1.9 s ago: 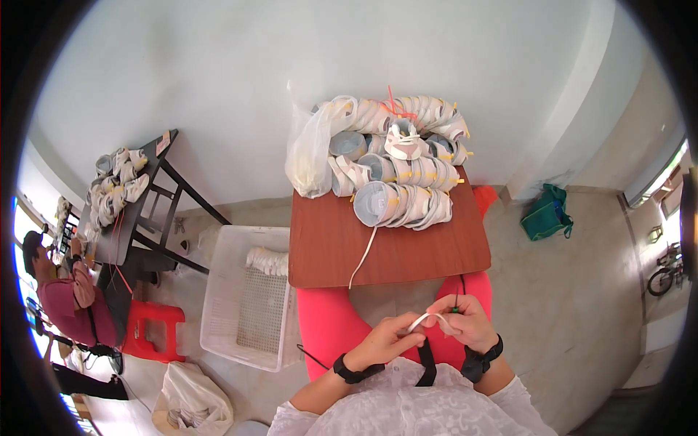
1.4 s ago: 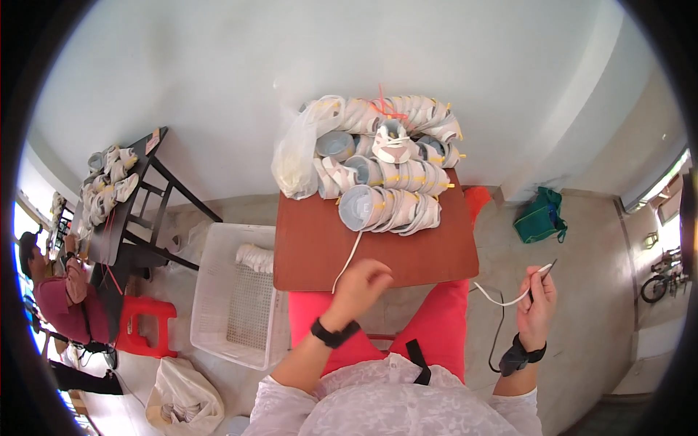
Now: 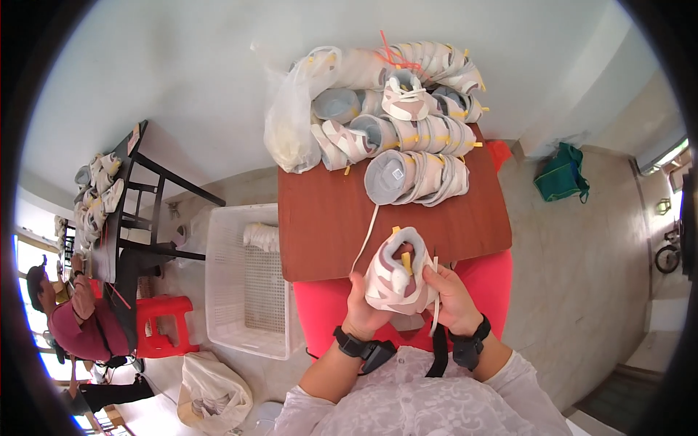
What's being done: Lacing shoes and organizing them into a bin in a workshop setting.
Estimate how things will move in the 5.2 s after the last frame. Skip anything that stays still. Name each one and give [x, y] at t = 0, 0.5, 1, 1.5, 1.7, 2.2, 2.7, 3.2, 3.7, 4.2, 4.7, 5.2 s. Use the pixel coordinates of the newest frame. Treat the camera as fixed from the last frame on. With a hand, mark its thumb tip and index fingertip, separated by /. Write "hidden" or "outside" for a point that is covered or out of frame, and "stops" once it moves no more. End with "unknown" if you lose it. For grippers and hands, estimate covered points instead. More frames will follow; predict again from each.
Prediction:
white and pink shoe upper: [399, 275] [418, 274] [417, 286] [418, 287] [419, 287] [418, 290] [410, 287] [412, 286] [418, 286] [423, 291] [412, 284] [409, 279]
white shoelace: [436, 305] [456, 307] [456, 287] [428, 301] [429, 301] [427, 299] [429, 295] [422, 295] [429, 298] [433, 302] [432, 291] [432, 292]
green-handled awl: [436, 265] [468, 276] [478, 288] [451, 295] [450, 295] [450, 296] [439, 301] [442, 301] [452, 297] [454, 300] [450, 290] [430, 300]
left hand: [353, 269]/[395, 249] [409, 281]/[412, 262] [417, 289]/[418, 274] [416, 297]/[419, 281] [424, 301]/[424, 283] [420, 302]/[419, 286] [410, 294]/[409, 283] [414, 297]/[414, 289] [419, 300]/[420, 282] [427, 308]/[428, 293] [415, 290]/[416, 279] unknown
right hand: [426, 267]/[411, 262] [451, 275]/[446, 271] [458, 290]/[459, 293] [434, 300]/[439, 299] [435, 300]/[438, 301] [432, 301]/[440, 301] [444, 304]/[447, 300] [428, 300]/[434, 292] [436, 303]/[442, 297] [439, 308]/[446, 303] [449, 298]/[453, 292] [438, 308]/[442, 305]

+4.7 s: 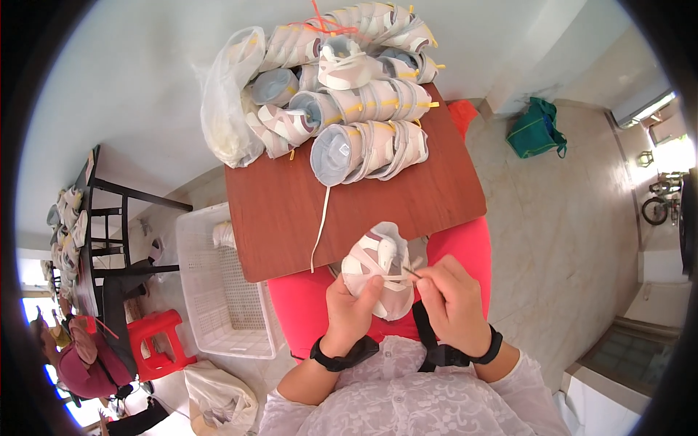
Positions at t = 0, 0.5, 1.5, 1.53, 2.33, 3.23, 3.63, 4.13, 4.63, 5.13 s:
white and pink shoe upper: [377, 268] [373, 263] [365, 253] [365, 253] [377, 247] [386, 279] [388, 276] [384, 277] [384, 274] [379, 271]
white shoelace: [395, 278] [395, 278] [388, 271] [388, 270] hidden [400, 293] [404, 289] [400, 308] [398, 293] [396, 297]
green-handled awl: [416, 275] [394, 288] hidden hidden hidden [415, 275] [426, 260] [431, 279] [418, 269] [438, 248]
right hand: [416, 284]/[420, 277] [404, 296]/[408, 293] [395, 286]/[403, 288] [396, 283]/[403, 286] [404, 273]/[407, 273] [401, 283]/[401, 274] [418, 258]/[423, 252] [409, 285]/[409, 268] [406, 275]/[405, 268] [424, 251]/[423, 246]

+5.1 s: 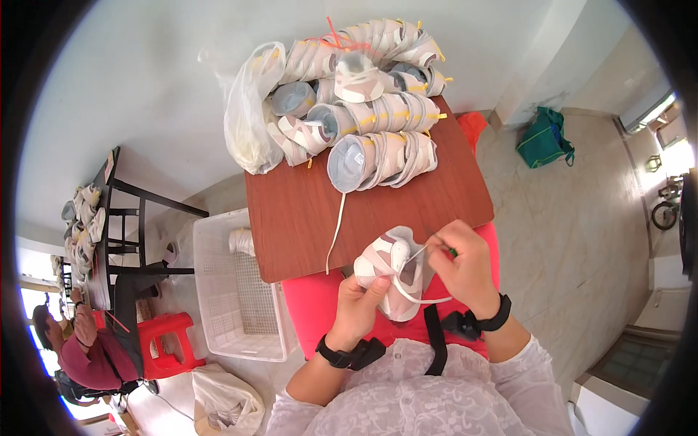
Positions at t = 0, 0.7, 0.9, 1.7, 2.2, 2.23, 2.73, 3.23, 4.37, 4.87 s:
white and pink shoe upper: [390, 270] [388, 269] [384, 266] [383, 267] [380, 270] [377, 269] [374, 268] [371, 266] [381, 265] [388, 262]
white shoelace: [406, 294] [402, 295] [404, 297] [399, 290] [394, 290] [391, 287] [387, 281] [392, 279] stops
green-handled awl: [446, 249] [425, 265] [419, 261] [406, 269] [414, 266] [418, 263] [427, 283] [431, 254] [431, 272] [437, 270]
left hand: [382, 279]/[391, 270] [380, 275]/[383, 249] [378, 273]/[380, 246] [385, 277]/[387, 257] [373, 273]/[376, 253] [369, 271]/[372, 252] [364, 273]/[367, 253] [365, 266]/[365, 251] [371, 279]/[376, 258] [390, 291]/[388, 269]
right hand: [432, 251]/[432, 246] [420, 267]/[417, 255] [402, 275]/[401, 265] [405, 273]/[408, 262] [402, 267]/[406, 257] [405, 266]/[407, 255] [410, 292]/[411, 280] [410, 268]/[410, 261] [407, 277]/[412, 275] [407, 280]/[416, 276]

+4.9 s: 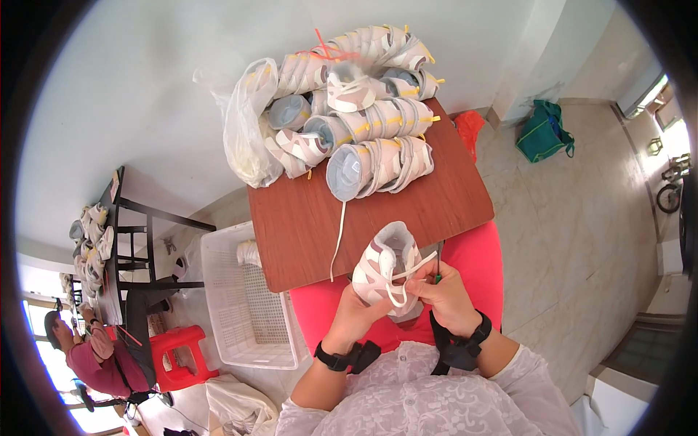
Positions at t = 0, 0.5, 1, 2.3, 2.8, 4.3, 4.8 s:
white and pink shoe upper: [388, 267] [388, 264] [386, 266] [384, 275] [384, 277] [372, 277] [365, 273]
white shoelace: [396, 287] [387, 292] [395, 286] [386, 300] [388, 303] [375, 303] [371, 299]
green-handled awl: [437, 272] [437, 281] [447, 284] [421, 294] [417, 297] [426, 292] [397, 297]
left hand: [392, 296]/[389, 273] [390, 293]/[382, 265] [405, 288]/[386, 257] [403, 299]/[383, 256] [405, 299]/[387, 260] [391, 294]/[367, 262] [381, 293]/[359, 263]
right hand: [408, 283]/[416, 279] [409, 288]/[407, 282] [425, 283]/[425, 272] [415, 293]/[421, 290] [411, 299]/[417, 294] [410, 296]/[416, 286] [407, 305]/[410, 298]

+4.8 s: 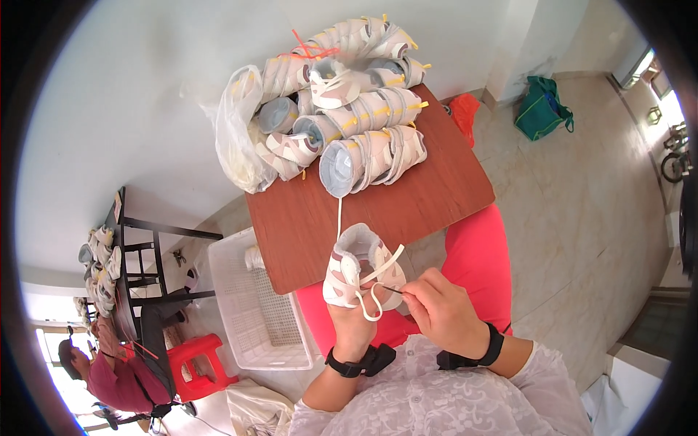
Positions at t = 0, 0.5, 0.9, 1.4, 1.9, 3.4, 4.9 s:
white and pink shoe upper: [362, 269] [365, 269] [368, 271] [372, 271] [366, 269] [383, 261] [377, 250]
white shoelace: [370, 295] [379, 301] [390, 304] [390, 308] [379, 300] [403, 286] [394, 275]
green-handled awl: [396, 291] [415, 285] [415, 289] [415, 286] [415, 277] [408, 278] [400, 274]
left hand: [380, 288]/[357, 260] [389, 289]/[358, 259] [395, 294]/[367, 267] [402, 293]/[378, 271] [390, 289]/[367, 264] [397, 281]/[395, 267] [381, 272]/[383, 257]
right hand: [407, 299]/[409, 291] [401, 290]/[408, 282] [405, 290]/[411, 284] [407, 295]/[415, 287] [407, 291]/[411, 280] [418, 288]/[416, 284] [403, 282]/[394, 290]

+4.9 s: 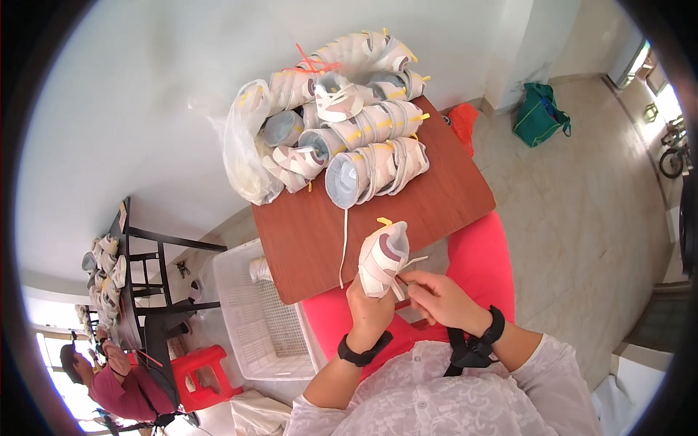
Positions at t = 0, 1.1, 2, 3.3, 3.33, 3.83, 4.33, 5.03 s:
white and pink shoe upper: [383, 258] [383, 250] [389, 271] [397, 285] [396, 285] [401, 292] [400, 290] [412, 288]
white shoelace: [400, 282] [409, 254] [399, 301] [410, 303] stops
green-handled awl: [406, 281] hidden hidden [416, 275] [416, 273] [425, 274] [420, 267] [446, 268]
left hand: [387, 279]/[389, 265] [395, 269]/[391, 256] [406, 290]/[397, 265] [411, 306]/[407, 283] [410, 306]/[407, 283] [414, 308]/[410, 288] [412, 309]/[409, 285] [387, 310]/[389, 278]
right hand: [408, 288]/[400, 297] [408, 264]/[409, 263] [430, 275]/[427, 265] [417, 277]/[416, 265] [418, 275]/[419, 265] [418, 294]/[426, 291] [419, 278]/[417, 272] [435, 287]/[429, 270]

